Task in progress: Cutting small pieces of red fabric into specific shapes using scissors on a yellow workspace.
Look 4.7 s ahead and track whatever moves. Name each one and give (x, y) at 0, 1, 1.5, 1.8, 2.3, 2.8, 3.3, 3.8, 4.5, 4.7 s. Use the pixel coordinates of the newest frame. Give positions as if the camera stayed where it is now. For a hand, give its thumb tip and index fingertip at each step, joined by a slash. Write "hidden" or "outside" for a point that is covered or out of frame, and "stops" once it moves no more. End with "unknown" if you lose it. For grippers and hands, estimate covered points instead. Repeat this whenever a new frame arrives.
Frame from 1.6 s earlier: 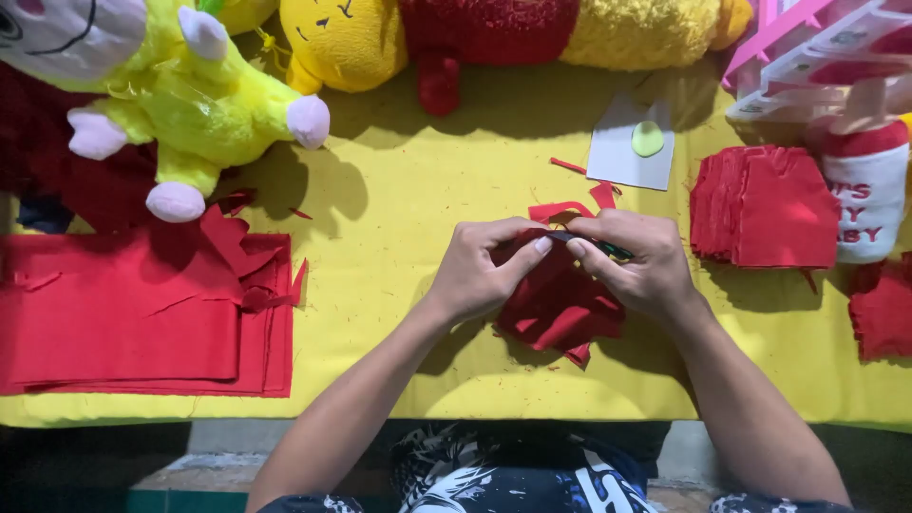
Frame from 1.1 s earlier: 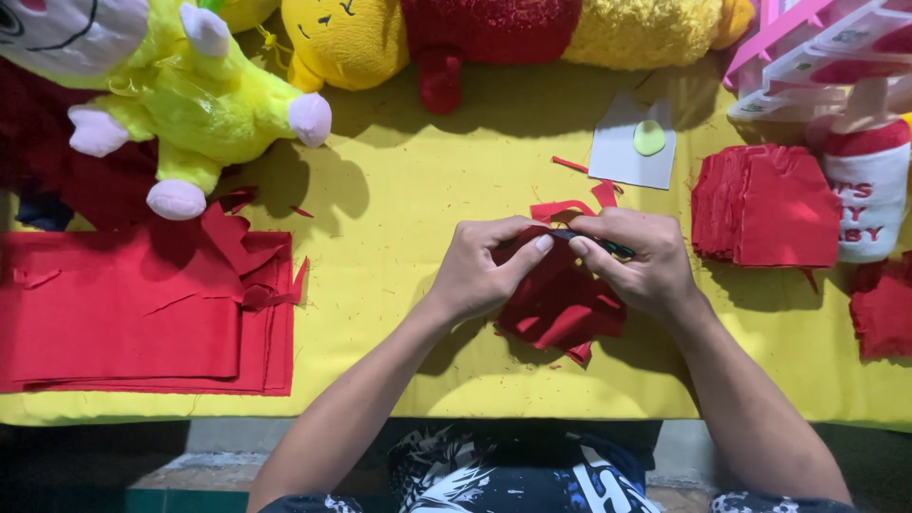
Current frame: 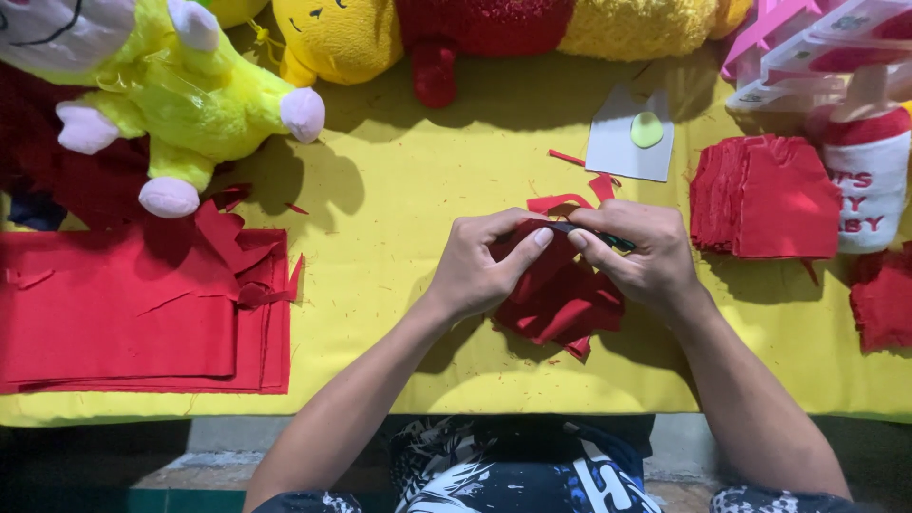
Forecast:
left hand: (551, 233)/(563, 228) (545, 230)/(558, 226) (547, 233)/(558, 233) (547, 232)/(558, 232) (548, 234)/(559, 239) (547, 239)/(558, 246) (548, 236)/(561, 242) stops

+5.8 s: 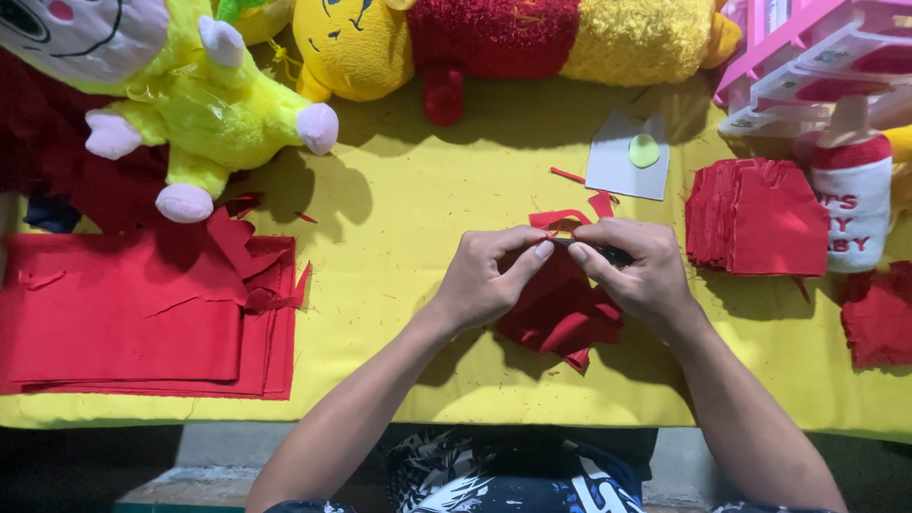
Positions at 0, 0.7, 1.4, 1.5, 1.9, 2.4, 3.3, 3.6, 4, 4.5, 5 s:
small black thread snips: (593, 248) (621, 261) (623, 254) (621, 254) (616, 250) (610, 252) (609, 251) (612, 243) (606, 244) stops
small red fabric piece: (542, 274) (538, 277) (532, 243) (532, 249) (527, 250) (528, 257) (529, 252) (527, 262) (520, 246) stops
left hand: (549, 244)/(561, 251) (559, 267)/(549, 234) (552, 259)/(547, 236) (547, 249)/(547, 226) (526, 225)/(523, 167) (537, 236)/(533, 187) (547, 279)/(541, 245) (544, 264)/(535, 243) (530, 233)/(534, 222) (548, 249)/(539, 229) (544, 238)/(533, 216)
right hand: (575, 247)/(562, 239) (575, 248)/(578, 230) (577, 242)/(570, 246) (574, 248)/(568, 248) (576, 245)/(563, 231) (575, 259)/(575, 235) (574, 249)/(565, 235) (578, 235)/(571, 217) (591, 248)/(572, 227) (583, 255)/(565, 242) (583, 245)/(564, 239)

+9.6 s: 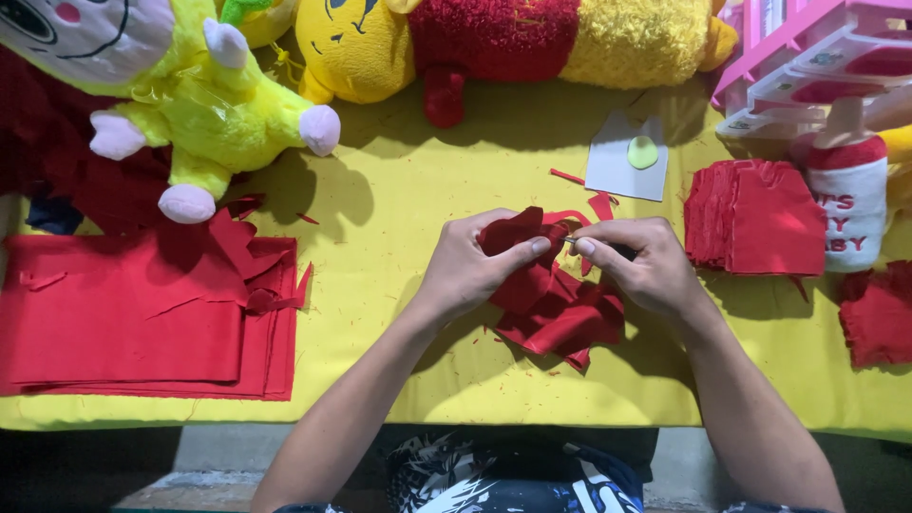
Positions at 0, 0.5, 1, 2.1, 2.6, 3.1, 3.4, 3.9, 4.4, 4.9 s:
left hand: (553, 243)/(547, 230) (550, 243)/(544, 230) (554, 251)/(546, 233) (556, 251)/(542, 251) (556, 248)/(542, 247) (537, 240)/(531, 204) (540, 238)/(535, 209) (545, 241)/(543, 225) (524, 230)/(526, 179) (524, 237)/(544, 227)

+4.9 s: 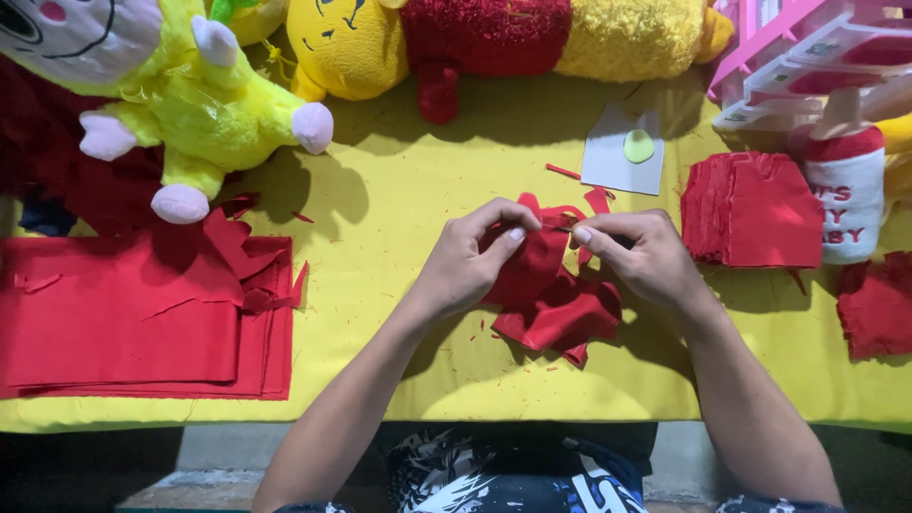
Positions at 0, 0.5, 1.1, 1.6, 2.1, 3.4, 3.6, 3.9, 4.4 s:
left hand: (521, 232)/(542, 222) (539, 254)/(548, 233) (538, 256)/(555, 234) (539, 255)/(556, 231) (544, 258)/(556, 233) stops

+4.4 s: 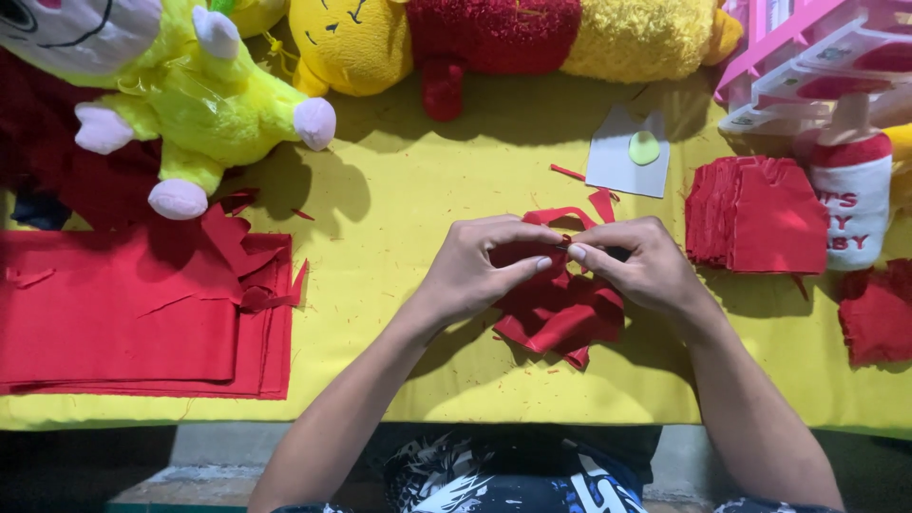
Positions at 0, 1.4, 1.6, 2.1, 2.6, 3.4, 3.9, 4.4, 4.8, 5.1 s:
left hand: (552, 262)/(562, 237) (554, 266)/(566, 237) (556, 263)/(568, 234) (557, 266)/(569, 237) (558, 269)/(571, 240) (560, 272)/(572, 243) stops
right hand: (575, 251)/(557, 250) (573, 253)/(555, 251) (574, 252)/(556, 250) (573, 252)/(557, 252) (571, 254)/(557, 256) (571, 256)/(559, 261) (571, 257)/(565, 268) (569, 258)/(560, 266) (567, 258)/(570, 273) (565, 257)/(577, 281)

